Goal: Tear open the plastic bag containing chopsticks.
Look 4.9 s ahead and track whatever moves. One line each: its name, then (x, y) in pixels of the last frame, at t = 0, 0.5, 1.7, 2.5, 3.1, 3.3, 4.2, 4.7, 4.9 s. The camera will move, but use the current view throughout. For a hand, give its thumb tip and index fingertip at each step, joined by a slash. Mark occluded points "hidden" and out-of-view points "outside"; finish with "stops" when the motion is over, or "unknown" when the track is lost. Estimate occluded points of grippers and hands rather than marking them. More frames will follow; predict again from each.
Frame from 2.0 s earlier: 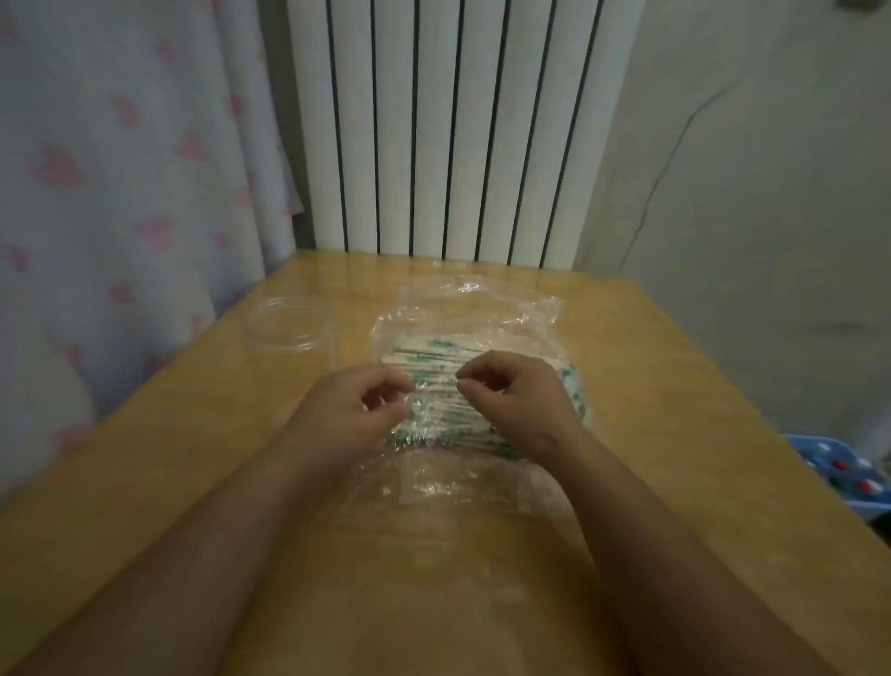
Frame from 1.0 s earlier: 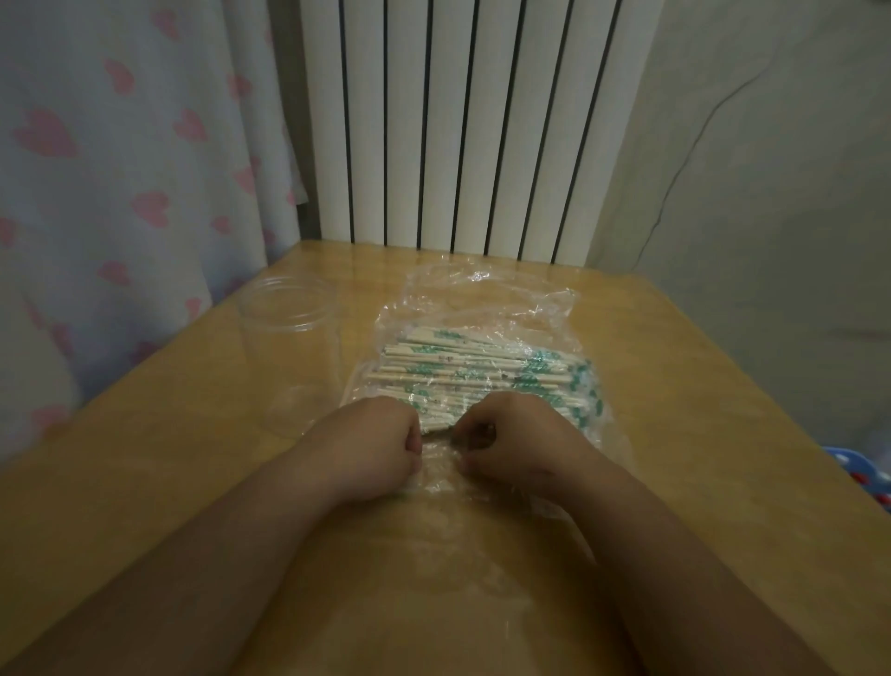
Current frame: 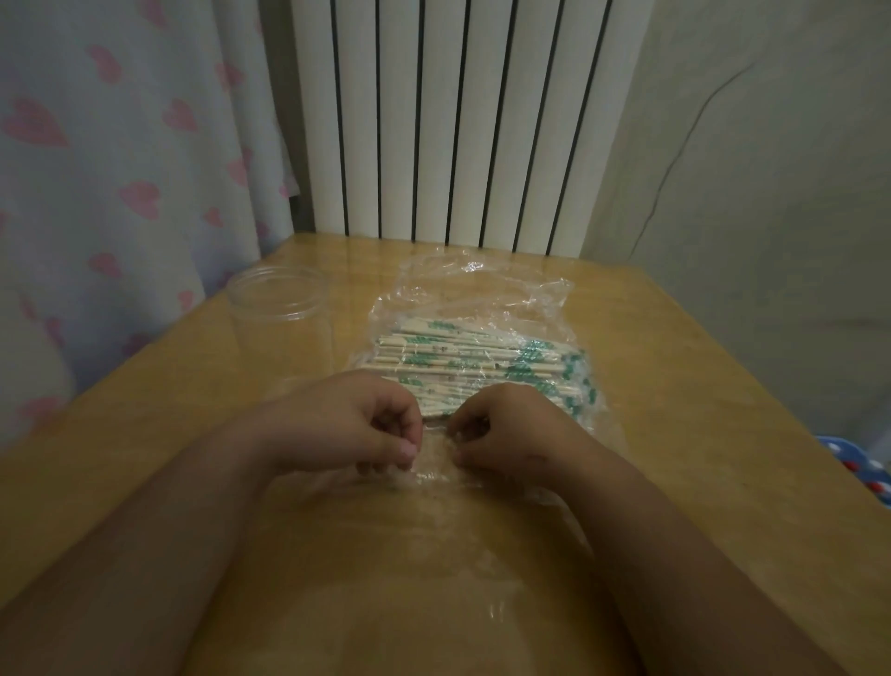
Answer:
left hand: (413, 456)/(415, 454) (411, 522)/(429, 516) (446, 431)/(465, 419) (513, 449)/(534, 428) (514, 461)/(532, 443) (512, 464)/(528, 445) (452, 408)/(448, 414) (449, 356)/(460, 355) (448, 354)/(459, 351)
right hand: (457, 450)/(443, 426) (454, 452)/(442, 430) (507, 420)/(489, 416) (535, 455)/(537, 457) (542, 504)/(534, 512) (543, 505)/(540, 502) (471, 424)/(462, 422) (444, 443)/(430, 395) (448, 425)/(440, 408)

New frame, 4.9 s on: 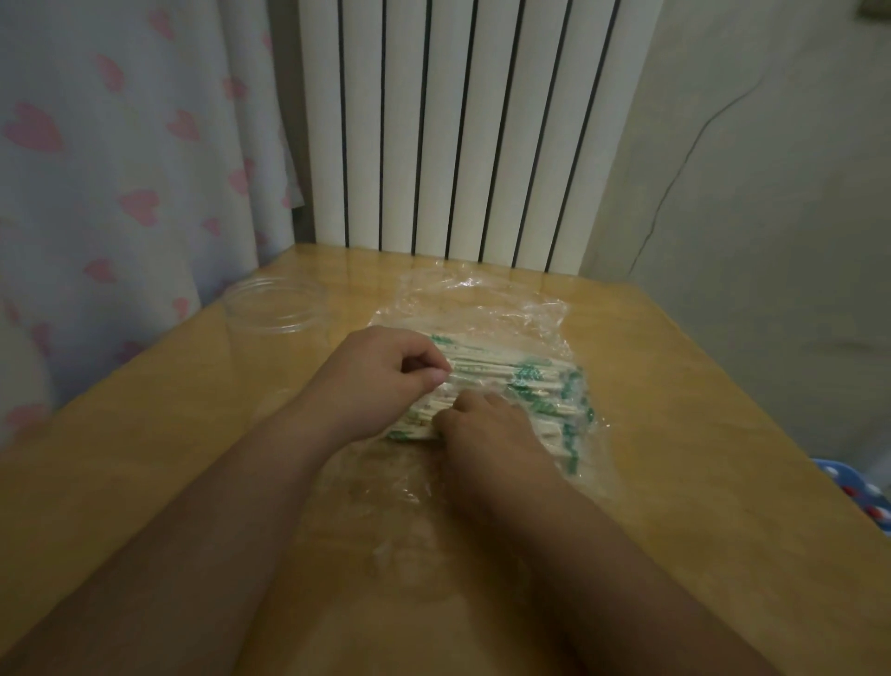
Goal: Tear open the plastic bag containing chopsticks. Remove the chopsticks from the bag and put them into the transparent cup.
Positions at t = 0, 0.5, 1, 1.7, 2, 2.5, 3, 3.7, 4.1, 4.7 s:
transparent plastic cup: (280, 353) (280, 353) (282, 345) (286, 333) (325, 310) (335, 336) (357, 345) (340, 340) stops
bunch of wrapped chopsticks: hidden (497, 460) (495, 434) (456, 340) (480, 339) (504, 340) (436, 360) (399, 342) stops
left hand: (444, 371)/(456, 368) (448, 375)/(455, 374) (365, 278)/(365, 260) (350, 315)/(243, 232) (396, 332)/(314, 232) (398, 369)/(355, 262) (415, 389)/(387, 279) (406, 368)/(354, 262) (407, 366)/(355, 263) (406, 365)/(348, 260)
right hand: (443, 443)/(435, 426) (441, 450)/(435, 432) (437, 419)/(440, 412) (420, 340)/(435, 329) (456, 344)/(459, 324) (487, 315)/(473, 322) (439, 359)/(445, 353) (438, 477)/(414, 484) (419, 485)/(415, 435) (432, 431)/(424, 422)

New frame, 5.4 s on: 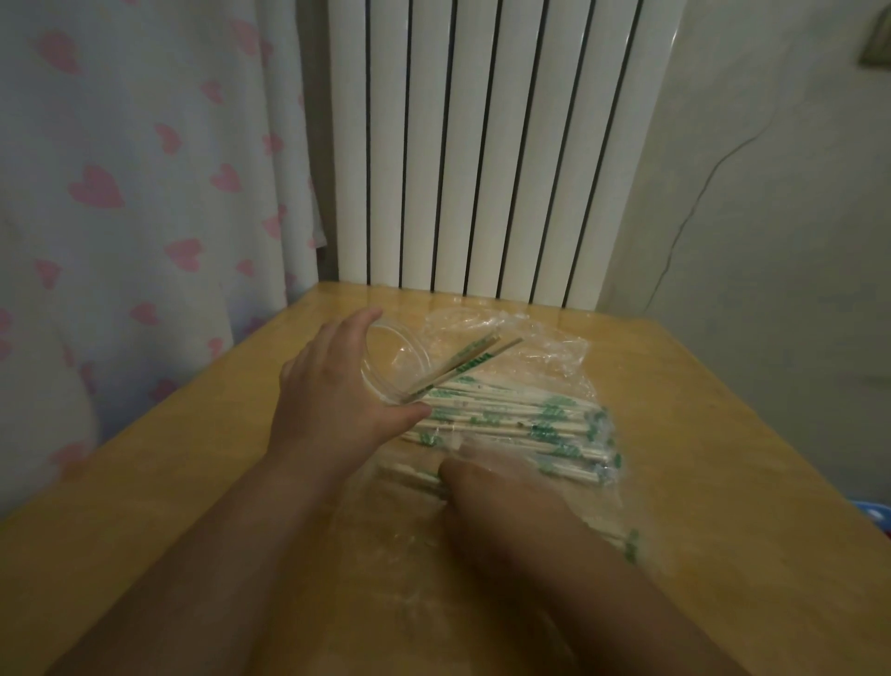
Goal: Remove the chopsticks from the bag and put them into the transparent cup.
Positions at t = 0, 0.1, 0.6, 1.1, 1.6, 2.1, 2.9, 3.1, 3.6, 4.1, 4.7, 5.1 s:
transparent plastic cup: (369, 381) (369, 380) (367, 381) (354, 376) (368, 381) (383, 389) (384, 391) (375, 387) (353, 381) stops
bunch of wrapped chopsticks: (426, 381) (424, 380) (424, 381) (417, 379) (421, 397) (429, 416) hidden hidden hidden hidden hidden hidden
bunch of wrapped chopsticks: (508, 507) (499, 496) (553, 449) (557, 406) (572, 384) (499, 394) (439, 403) (431, 400) (412, 375) hidden hidden hidden
left hand: (437, 408)/(382, 307) (436, 408)/(381, 306) (434, 412)/(380, 309) (419, 407)/(372, 307) (416, 421)/(390, 313) (437, 436)/(421, 326) (441, 428)/(422, 326) (435, 427)/(406, 321) (417, 401)/(366, 304) stops
right hand: (446, 488)/(440, 477) (443, 480)/(431, 461) (449, 427)/(479, 443) (505, 361)/(513, 372) (575, 352)/(545, 356) (540, 373)/(539, 371) (515, 365)/(472, 389) (521, 356)/(485, 357) (472, 427)/(457, 426) (441, 516)/(413, 519) (460, 473)/(461, 433) (480, 454)/(470, 455)

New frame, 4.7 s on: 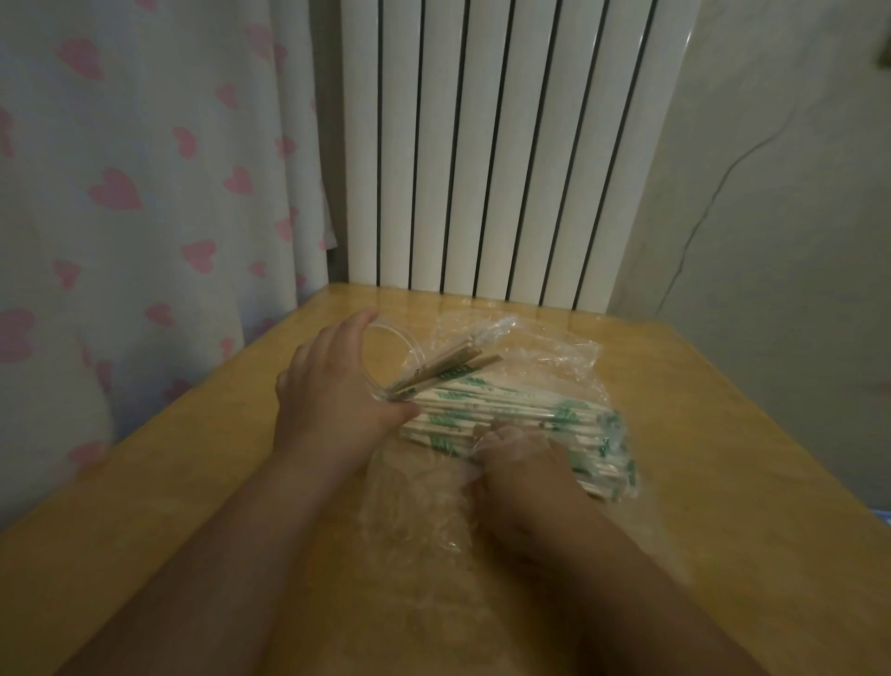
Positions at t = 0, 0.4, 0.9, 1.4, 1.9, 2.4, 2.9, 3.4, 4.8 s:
transparent plastic cup: (365, 382) (364, 382) (365, 382) (364, 382) (366, 382) (376, 385) (378, 388) (390, 393) (367, 386)
bunch of wrapped chopsticks: hidden (514, 479) (520, 483) (561, 492) (559, 422) (575, 404) (622, 382) (510, 401) (429, 373)
left hand: (428, 404)/(376, 305) (429, 406)/(377, 307) (430, 407)/(378, 307) (427, 406)/(377, 307) (407, 400)/(378, 308) (424, 429)/(404, 319) (423, 434)/(409, 323) (428, 442)/(425, 328) (428, 414)/(389, 311)
right hand: (470, 477)/(471, 437) (490, 457)/(480, 458) (473, 470)/(468, 467) (463, 471)/(476, 476) (484, 416)/(514, 426) (520, 365)/(530, 357) (593, 341)/(578, 343) (497, 376)/(500, 372) (476, 507)/(458, 531)

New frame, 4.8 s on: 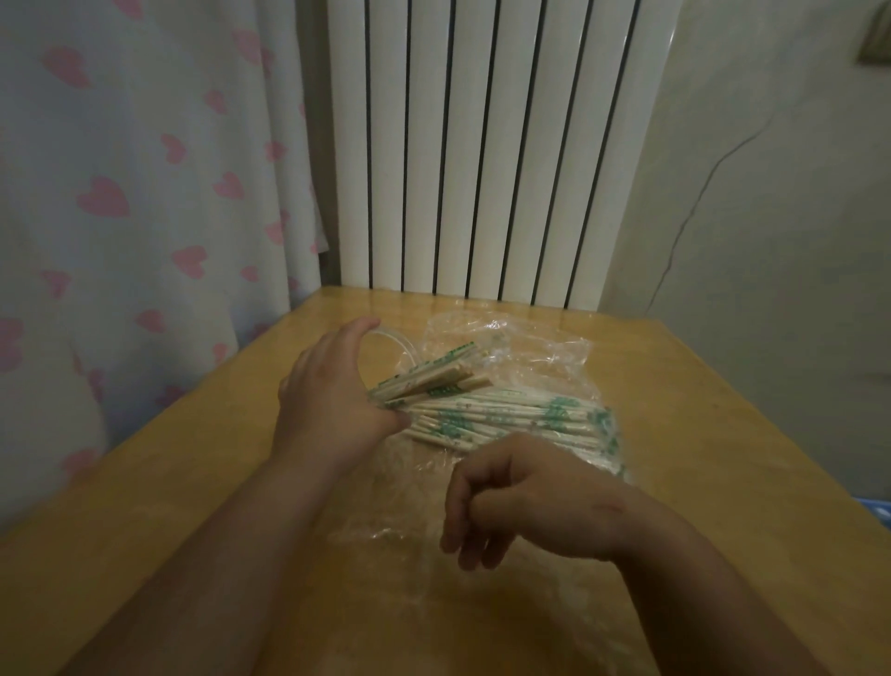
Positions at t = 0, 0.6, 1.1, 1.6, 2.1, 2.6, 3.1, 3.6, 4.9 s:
transparent plastic cup: (359, 387) (360, 388) (357, 386) (360, 388) (360, 388) (360, 388) (362, 387) (362, 387) (381, 394)
bunch of wrapped chopsticks: hidden hidden (501, 463) (505, 495) (502, 527) (513, 505) (549, 457) (520, 408) (492, 395)
left hand: (420, 415)/(380, 313) (420, 415)/(378, 313) (418, 414)/(378, 310) (420, 416)/(380, 312) (422, 417)/(382, 315) (421, 416)/(383, 312) (421, 418)/(386, 313) (422, 415)/(388, 317) (425, 439)/(415, 330)
right hand: (468, 505)/(450, 529) (439, 474)/(465, 422) (477, 464)/(469, 460) (430, 492)/(438, 472) (416, 512)/(432, 493) (450, 518)/(439, 497) (437, 450)/(466, 456) (469, 393)/(498, 389) (488, 378)/(510, 349)

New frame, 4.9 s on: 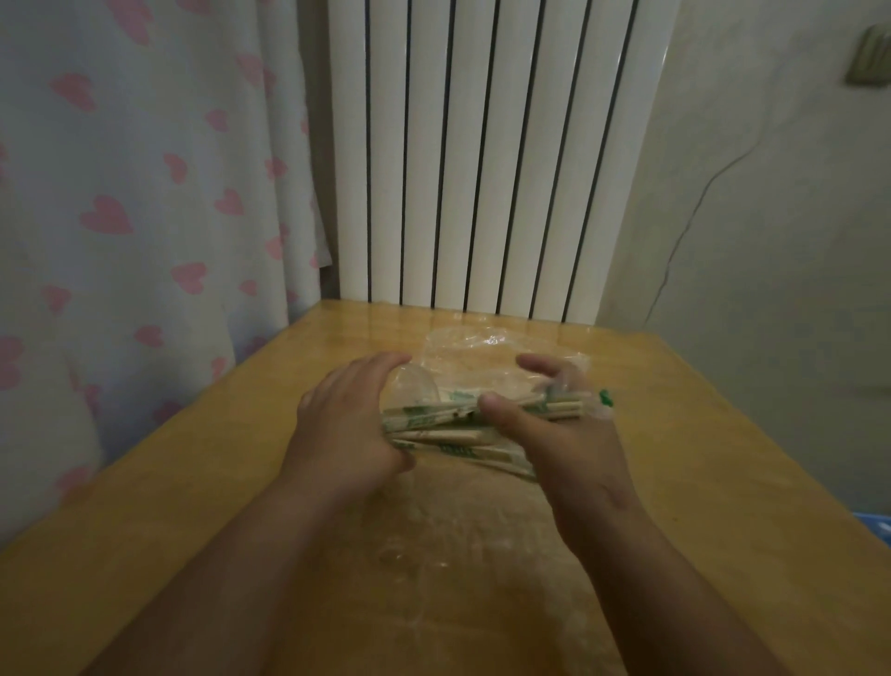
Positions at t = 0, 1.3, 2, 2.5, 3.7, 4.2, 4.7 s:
transparent plastic cup: (377, 411) (352, 403) stops
bunch of wrapped chopsticks: (487, 413) (419, 375) (421, 379) (419, 379) (422, 380) stops
left hand: (421, 457)/(412, 347) (418, 428)/(372, 326) (420, 431)/(376, 329) stops
right hand: (484, 396)/(505, 367) (465, 476)/(461, 514) (474, 554)/(476, 557) (474, 493)/(465, 434) (481, 474)/(471, 452) (489, 474)/(471, 466) (480, 475)/(471, 483)

